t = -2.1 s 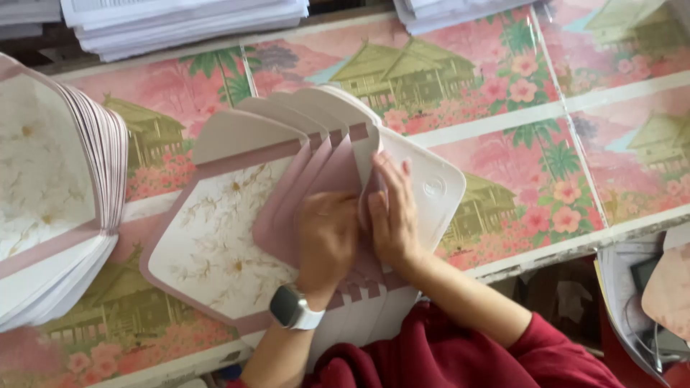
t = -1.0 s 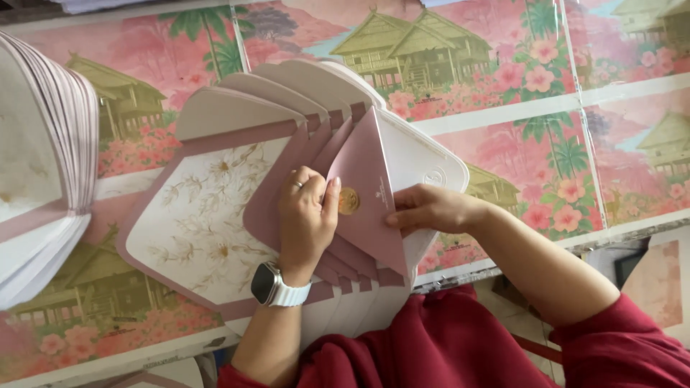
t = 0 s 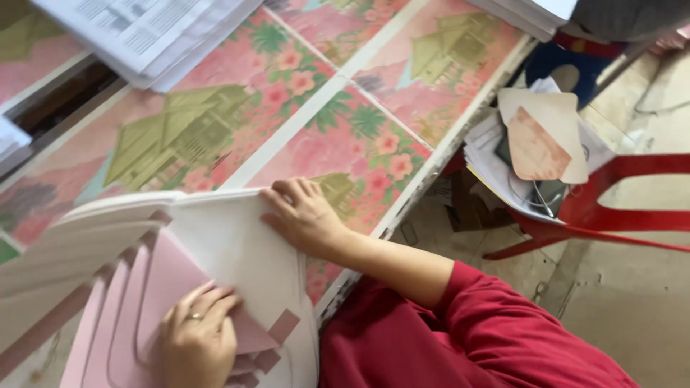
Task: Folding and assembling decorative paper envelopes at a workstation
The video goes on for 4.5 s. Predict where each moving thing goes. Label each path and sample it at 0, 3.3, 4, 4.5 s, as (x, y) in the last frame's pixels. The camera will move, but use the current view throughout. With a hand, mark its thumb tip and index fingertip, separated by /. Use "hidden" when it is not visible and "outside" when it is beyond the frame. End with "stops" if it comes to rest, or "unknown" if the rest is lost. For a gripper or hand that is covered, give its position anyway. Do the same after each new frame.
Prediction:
stack of pink and white floral envelope blanks: (151, 313) (147, 280) (131, 353) (124, 349)
left hand: (215, 310)/(239, 299) (177, 289)/(134, 273) (227, 289)/(218, 262) (234, 300)/(223, 287)
right hand: (262, 215)/(264, 192) (255, 227)/(252, 225) (238, 207)/(233, 188) (151, 253)/(135, 236)

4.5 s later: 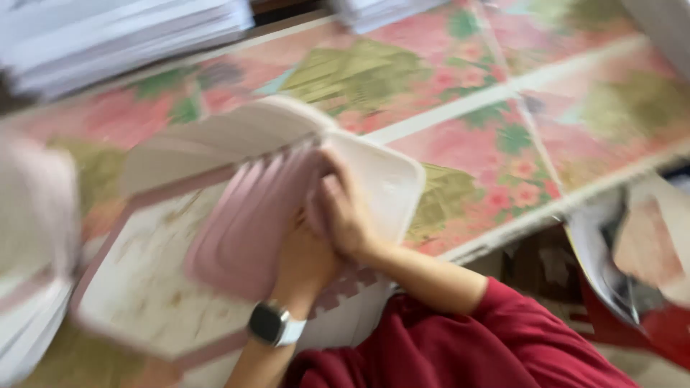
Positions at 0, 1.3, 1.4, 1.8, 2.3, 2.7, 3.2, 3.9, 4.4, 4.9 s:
stack of pink and white floral envelope blanks: (259, 237) (246, 237) (242, 236) (244, 227) (267, 216) (283, 211) (280, 208) (248, 238) (267, 222) (285, 200)
left hand: (337, 243)/(330, 227) (285, 200)/(273, 225) (283, 200)/(272, 225) (287, 198)/(277, 222) (350, 235)/(363, 223) (362, 235)/(375, 204) (349, 229)/(357, 217) (297, 204)/(290, 207) (304, 223)/(299, 228) (317, 200)/(313, 206)
right hand: (338, 173)/(319, 152) (324, 198)/(325, 201) (341, 222)/(339, 221) (358, 262)/(362, 261) (376, 178)/(397, 144) (392, 167)/(396, 150) (372, 152)/(354, 126) (305, 193)/(295, 160) (329, 149)/(307, 142) (384, 140)/(364, 134)

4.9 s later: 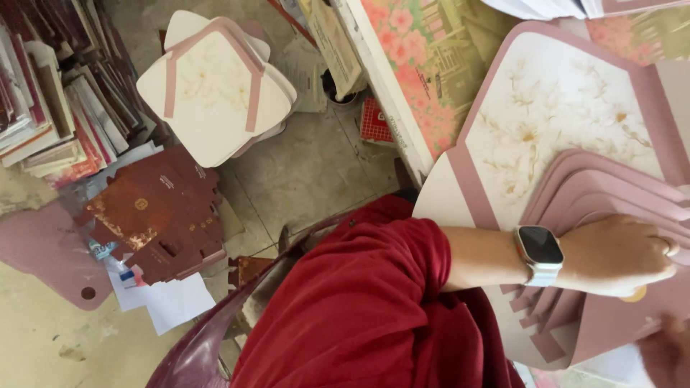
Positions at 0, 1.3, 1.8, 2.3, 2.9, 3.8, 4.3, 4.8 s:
stack of pink and white floral envelope blanks: (571, 205) (595, 195) (589, 187) (582, 188) (626, 220) (610, 210) (603, 191) (623, 199)
left hand: (632, 272)/(629, 270) (638, 266)/(652, 263) (647, 262)/(661, 247) (595, 330)/(598, 331) (619, 320)/(654, 328) outside/(645, 241) (666, 247)/(642, 239) (673, 252)/(651, 246)

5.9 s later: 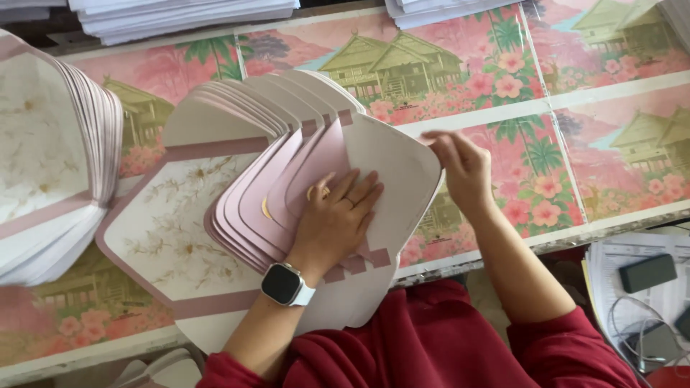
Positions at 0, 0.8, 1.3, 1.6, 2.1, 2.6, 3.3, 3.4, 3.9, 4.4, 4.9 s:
stack of pink and white floral envelope blanks: (275, 210) (263, 210) (261, 209) (260, 208) (269, 212) (268, 216) (275, 213) (276, 215) (277, 212) (274, 214) (268, 216)
left hand: (372, 214)/(382, 189) (339, 179)/(317, 189) (323, 180)/(310, 189) (322, 180)/(314, 186) (320, 174)/(316, 181) (335, 186)/(326, 174) (373, 220)/(381, 194) (371, 216)/(380, 193) (367, 213)/(376, 195) (373, 212)/(379, 197) (372, 203)/(376, 196)
right hand: (437, 139)/(426, 131) (382, 123)/(367, 115) (359, 144)/(352, 145) (361, 183)/(358, 186) (375, 245)/(367, 250) (425, 178)/(419, 174) (410, 166)/(420, 144) (409, 167)/(419, 144) (415, 164)/(419, 144) (412, 164)/(421, 146) (388, 152)/(384, 123)

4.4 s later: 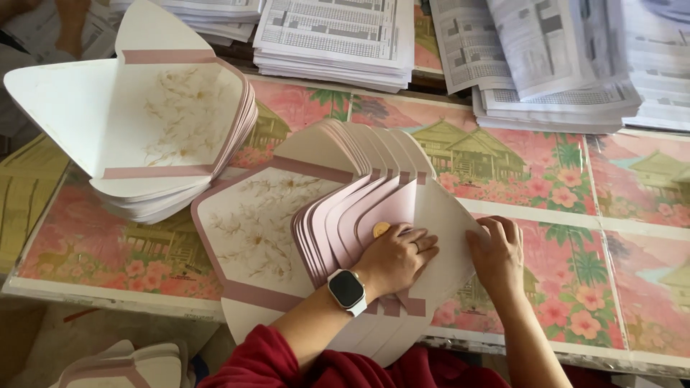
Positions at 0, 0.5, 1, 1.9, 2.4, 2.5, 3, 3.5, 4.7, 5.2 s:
left hand: (429, 262)/(437, 251) (428, 254)/(432, 250) (411, 213)/(392, 214) (392, 216)/(386, 215) (396, 217)/(388, 219) (398, 215)/(390, 217) (439, 251)/(443, 246) (429, 269)/(447, 243) (397, 212)/(374, 223) (396, 217)/(385, 220)
right hand: (469, 234)/(482, 221) (460, 213)/(460, 190) (405, 225)/(420, 197) (428, 220)/(417, 215) (424, 251)/(418, 251) (427, 287)/(418, 285) (465, 240)/(477, 219) (460, 233)/(479, 211) (450, 177)/(436, 184) (421, 239)/(420, 244)

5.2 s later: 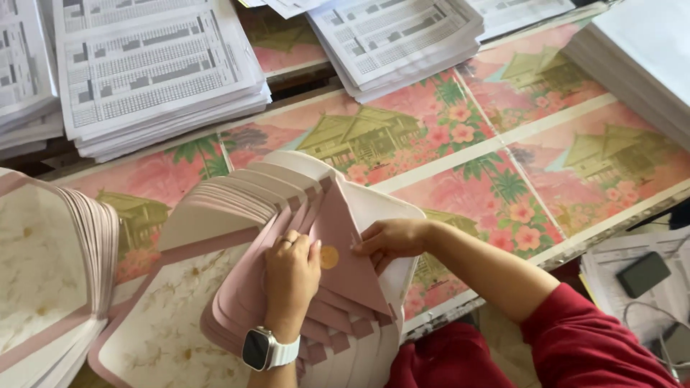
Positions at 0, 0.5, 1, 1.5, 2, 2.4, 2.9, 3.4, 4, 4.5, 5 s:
stack of pink and white floral envelope blanks: (264, 286) (272, 282) (274, 282) (266, 297) (265, 299) (264, 292) (268, 301) (259, 281) (267, 285) (297, 258) (319, 248)
left hand: (319, 244)/(309, 254) (321, 242)/(312, 248) (326, 242)/(307, 248) (357, 277)/(361, 280) (369, 267)/(373, 250) (331, 244)/(313, 255) (322, 249)/(317, 252) (323, 244)/(319, 250) (326, 240)/(321, 246) (391, 279)/(392, 272) (387, 267)/(392, 240)
right hand: (353, 253)/(355, 256) (375, 285)/(373, 291) (388, 301)/(399, 310) (399, 214)/(395, 198) (375, 199)/(369, 174) (339, 227)/(328, 208) (340, 195)/(333, 195) (360, 248)/(355, 257) (393, 303)/(388, 310) (386, 219)/(397, 188) (397, 213)/(401, 196)

